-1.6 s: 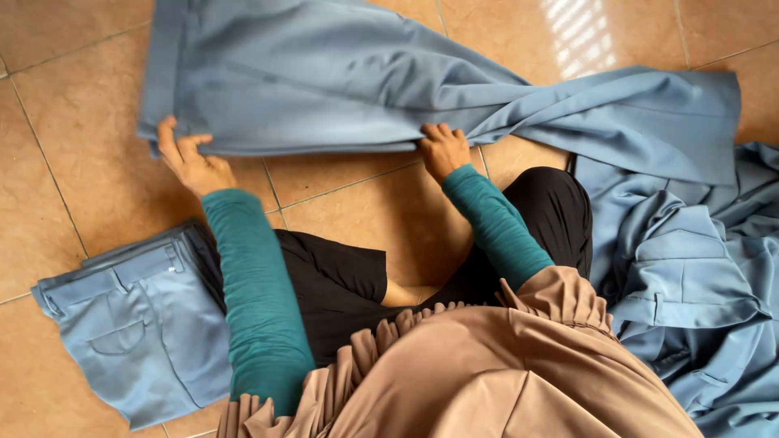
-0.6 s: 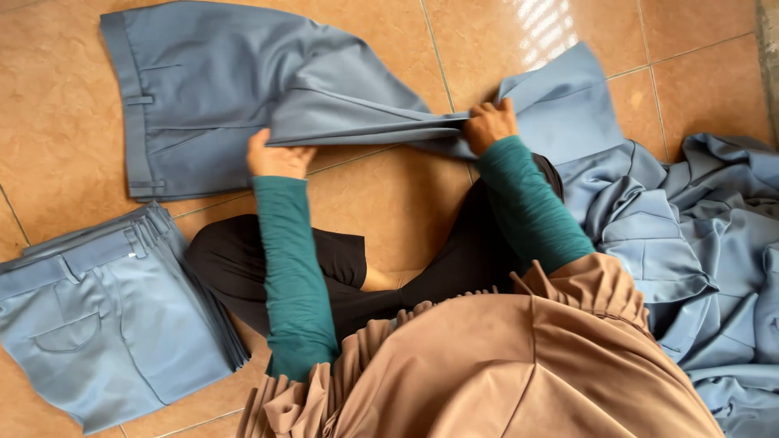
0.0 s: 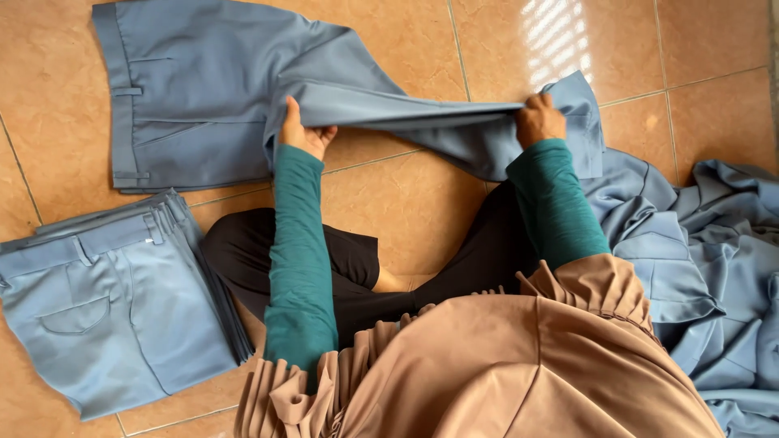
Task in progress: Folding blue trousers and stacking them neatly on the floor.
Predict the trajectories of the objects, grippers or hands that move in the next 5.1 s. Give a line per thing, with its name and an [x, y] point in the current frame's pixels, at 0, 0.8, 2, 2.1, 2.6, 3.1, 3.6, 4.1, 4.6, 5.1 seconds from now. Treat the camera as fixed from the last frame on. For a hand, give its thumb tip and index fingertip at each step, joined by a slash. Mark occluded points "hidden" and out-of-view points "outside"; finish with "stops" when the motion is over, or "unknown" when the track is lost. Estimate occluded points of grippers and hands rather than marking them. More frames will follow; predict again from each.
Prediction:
blue trousers: [329, 97] [286, 113] [306, 94] [305, 93] [303, 97] [296, 97] [297, 103] [288, 106] [277, 99] [278, 96]
left hand: [284, 91]/[309, 93] [182, 147]/[194, 158] [348, 135]/[329, 110] [347, 135]/[329, 110] [346, 136]/[329, 111] [344, 135]/[325, 111] [341, 131]/[320, 112] [326, 80]/[324, 66] [329, 42]/[325, 39] [324, 38]/[319, 25]
right hand: [529, 101]/[524, 101] [451, 173]/[447, 169] [478, 128]/[492, 104] [478, 127]/[489, 104] [477, 120]/[495, 103] [474, 115]/[483, 105] [490, 110]/[525, 70] [492, 119]/[509, 75] [501, 122]/[492, 90] [498, 119]/[496, 87]

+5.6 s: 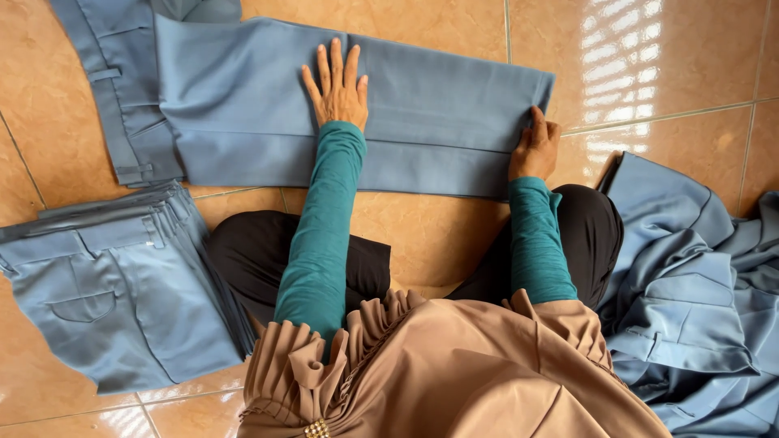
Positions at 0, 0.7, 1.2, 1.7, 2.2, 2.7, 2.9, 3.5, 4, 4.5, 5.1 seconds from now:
blue trousers: [302, 107] [295, 108] [292, 107] [299, 122] [295, 115] [305, 116] [312, 124] [417, 153] [326, 127] [323, 117] [325, 105]
left hand: [363, 75]/[354, 44] [371, 111]/[358, 82] [397, 123]/[388, 94] [407, 143]/[397, 115] [358, 149]/[337, 125] [356, 145]/[340, 130] [370, 142]/[357, 130] [517, 162]/[520, 151] [348, 134]/[342, 130] [363, 137]/[344, 122] [380, 124]/[372, 95]
right hand: [529, 134]/[534, 107] [489, 118]/[511, 95] [457, 129]/[471, 102] [426, 149]/[433, 120] [498, 142]/[534, 119] [491, 153]/[507, 145] [523, 145]/[527, 136] [632, 169]/[629, 154] [446, 148]/[471, 123] [479, 130]/[499, 104] [486, 112]/[497, 88]

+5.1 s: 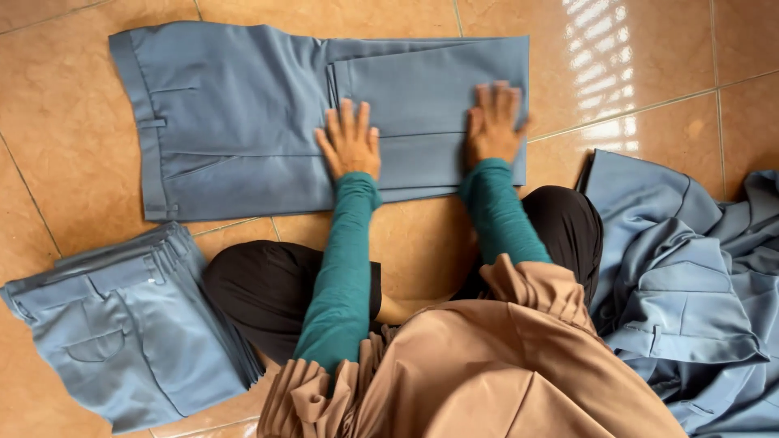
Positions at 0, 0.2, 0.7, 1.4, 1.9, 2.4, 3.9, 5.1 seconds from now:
blue trousers: [323, 116] [320, 113] [328, 100] [350, 104] [347, 110] [406, 117] [391, 141] [403, 130]
left hand: [375, 129]/[365, 103] [376, 101]/[354, 71] [378, 62]/[363, 32] [406, 135]/[391, 107] [421, 189]/[379, 153] [431, 191]/[420, 157] [328, 186]/[314, 171] [391, 175]/[376, 152]
right hand: [474, 108]/[481, 83] [494, 85]/[517, 61] [506, 45]/[522, 18] [503, 95]/[522, 71] [513, 119]/[533, 100] [568, 118]/[569, 91] [463, 175]/[458, 141] [391, 169]/[393, 140]

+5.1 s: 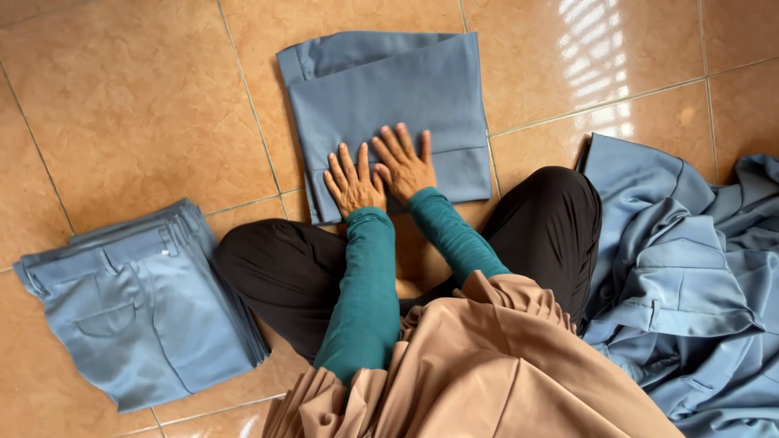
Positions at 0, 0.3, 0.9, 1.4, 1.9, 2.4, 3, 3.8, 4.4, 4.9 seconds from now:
blue trousers: [389, 122] [381, 111] [385, 105] [385, 108] [385, 102] [393, 108] [401, 105] [383, 131] [365, 124] [397, 121]
left hand: [378, 167]/[363, 143] [372, 163]/[361, 137] [370, 161]/[361, 134] [370, 161]/[361, 133] [373, 158]/[364, 132] [377, 160]/[368, 134] [370, 162]/[350, 140] [337, 167]/[320, 166] [393, 133]/[356, 94] [359, 169]/[377, 177]
right hand: [378, 161]/[379, 131] [435, 81]/[448, 52] [428, 50]/[442, 17] [396, 39]/[414, 39] [438, 9]/[461, 23] [401, 136]/[414, 104] [454, 147]/[476, 116] [416, 222]/[427, 157] [408, 210]/[399, 194] [436, 188]/[429, 180]

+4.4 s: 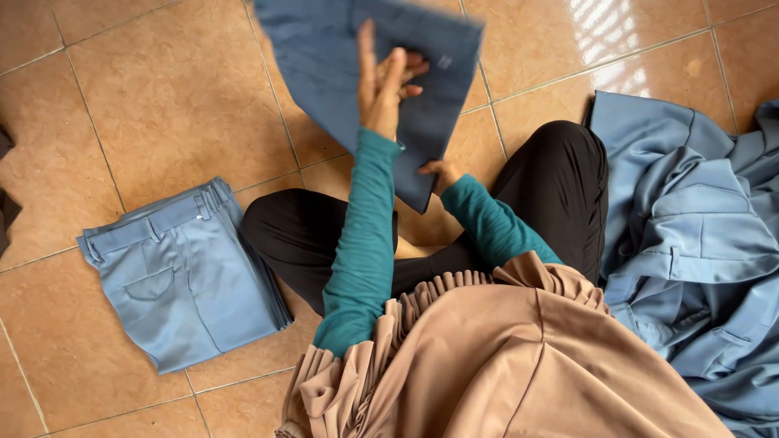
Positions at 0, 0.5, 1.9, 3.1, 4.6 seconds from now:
blue trousers: [377, 79] [408, 81] [423, 89] [424, 97] [262, 150]
left hand: [397, 63]/[365, 39] [374, 125]/[393, 142] [368, 101]/[355, 77] [349, 100]/[327, 84] [192, 149]/[164, 160]
right hand: [423, 172]/[414, 160] [447, 143]/[441, 138] [453, 123]/[465, 96] [448, 85]/[458, 58] [298, 105]/[298, 82]

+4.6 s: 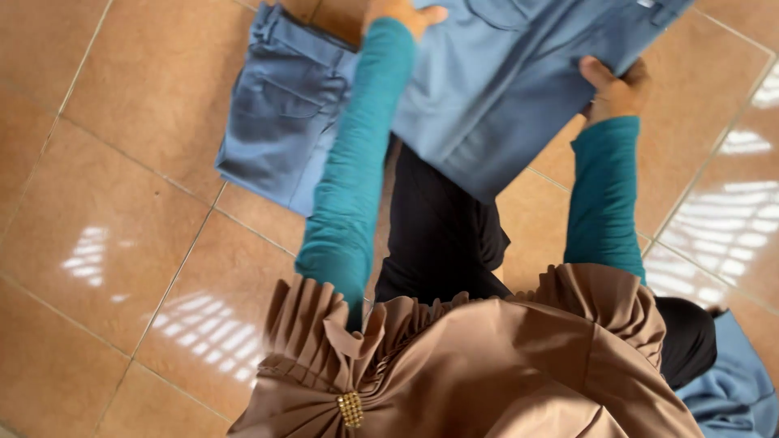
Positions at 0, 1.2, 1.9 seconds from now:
blue trousers: [511, 73] [284, 112] [302, 114]
left hand: [438, 12]/outside [344, 92]/[318, 66] [368, 100]/[345, 76]
right hand: [590, 68]/[609, 48] [372, 66]/[383, 36] [363, 88]/[358, 54]

